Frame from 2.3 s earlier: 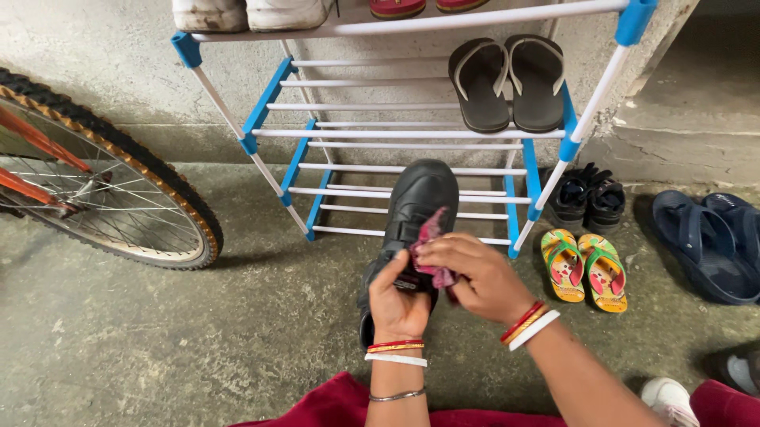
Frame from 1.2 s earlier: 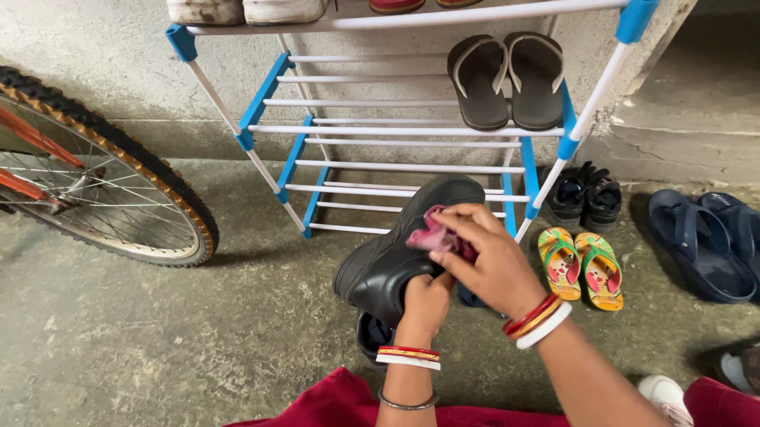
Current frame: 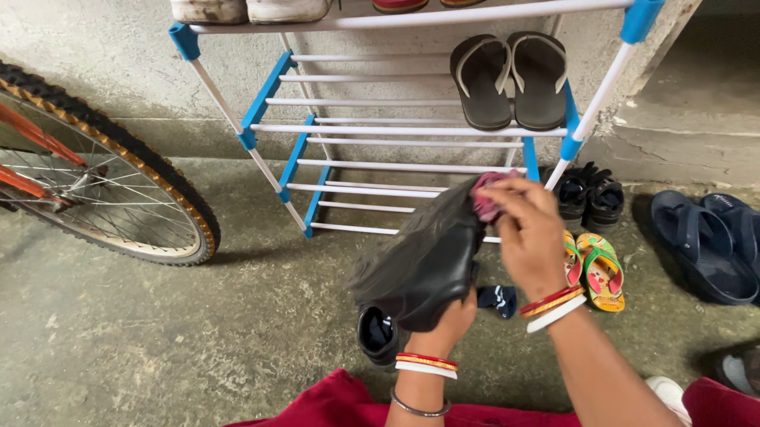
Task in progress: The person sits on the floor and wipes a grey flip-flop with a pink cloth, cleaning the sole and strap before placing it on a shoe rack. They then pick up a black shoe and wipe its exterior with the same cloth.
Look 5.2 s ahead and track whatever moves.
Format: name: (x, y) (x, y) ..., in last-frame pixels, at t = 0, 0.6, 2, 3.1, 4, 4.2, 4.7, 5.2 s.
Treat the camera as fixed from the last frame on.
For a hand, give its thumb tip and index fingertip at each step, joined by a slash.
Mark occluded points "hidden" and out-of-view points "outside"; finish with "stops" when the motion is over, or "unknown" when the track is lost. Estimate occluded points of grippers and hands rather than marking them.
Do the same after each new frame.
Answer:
black velcro shoe: (427, 255) (402, 243) (420, 246) (445, 242) (391, 236) (423, 239) (382, 236) (381, 231)
pink cloth: (490, 196) (410, 279) (453, 213) (534, 200) (476, 225) (467, 213) (446, 248) (426, 268)
left hand: (471, 272)/(465, 240) (450, 267)/(452, 250) (441, 271)/(438, 258) (418, 255)/(429, 242) (354, 258)/(370, 231) (384, 257)/(406, 233) (339, 261)/(358, 231) (339, 256)/(359, 231)
right hand: (509, 215)/(483, 192) (451, 282)/(413, 276) (467, 232)/(441, 211) (552, 197)/(541, 162) (484, 232)/(483, 209) (477, 231)/(478, 206) (470, 251)/(449, 234) (442, 277)/(424, 256)

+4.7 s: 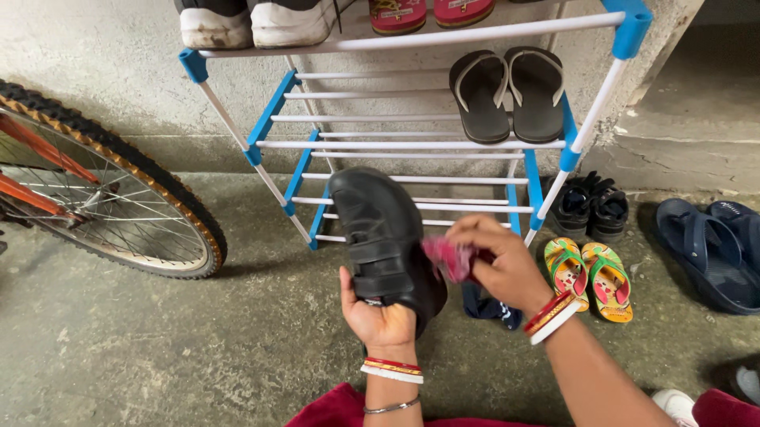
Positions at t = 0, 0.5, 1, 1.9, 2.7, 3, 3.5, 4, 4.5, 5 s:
black velcro shoe: (384, 244) (382, 240) (405, 241) (373, 244) (370, 245) (356, 248) (391, 243) (355, 250) (383, 246) (407, 244)
pink cloth: (448, 256) (427, 276) (445, 243) (426, 282) (429, 273) (415, 291) (437, 257) (438, 275) (430, 269) (450, 244)
left hand: (342, 270)/(360, 240) (341, 265)/(361, 240) (361, 263)/(383, 238) (338, 271)/(351, 244) (339, 276)/(352, 251) (326, 279)/(337, 254) (352, 272)/(367, 248) (319, 278)/(330, 251) (349, 272)/(366, 247) (367, 264)/(387, 242)
right hand: (471, 259)/(450, 243) (444, 285)/(426, 265) (458, 256)/(452, 230) (447, 294)/(419, 270) (435, 277)/(424, 248) (422, 312)/(412, 279) (436, 271)/(419, 230) (440, 286)/(420, 264) (428, 284)/(411, 257) (436, 256)/(434, 231)

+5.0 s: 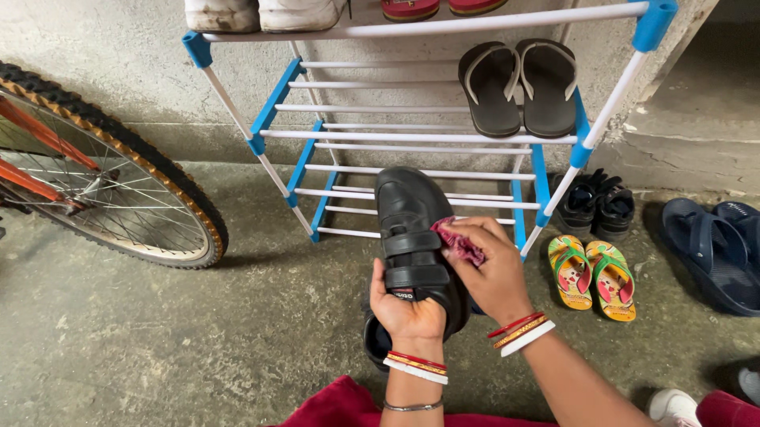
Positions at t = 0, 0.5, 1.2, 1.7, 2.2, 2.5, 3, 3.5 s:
black velcro shoe: (414, 241) (409, 241) (422, 242) (447, 246) (448, 246) (445, 246) (449, 283) (440, 294)
pink cloth: (458, 242) (470, 235) (483, 243) (505, 222) (504, 215) (488, 219) (475, 247) (452, 283)
left hand: (373, 261)/(394, 238) (367, 260)/(388, 236) (382, 258)/(401, 236) (427, 257)/(441, 239) (433, 258)/(445, 241) (434, 255)/(444, 242) (443, 274)/(455, 265) (418, 291)/(433, 279)
right hand: (444, 254)/(443, 229) (464, 246)/(455, 227) (474, 252)/(465, 239) (502, 228)/(497, 206) (513, 229)/(500, 208) (490, 233)/(483, 213) (476, 251)/(471, 238) (456, 291)/(447, 275)

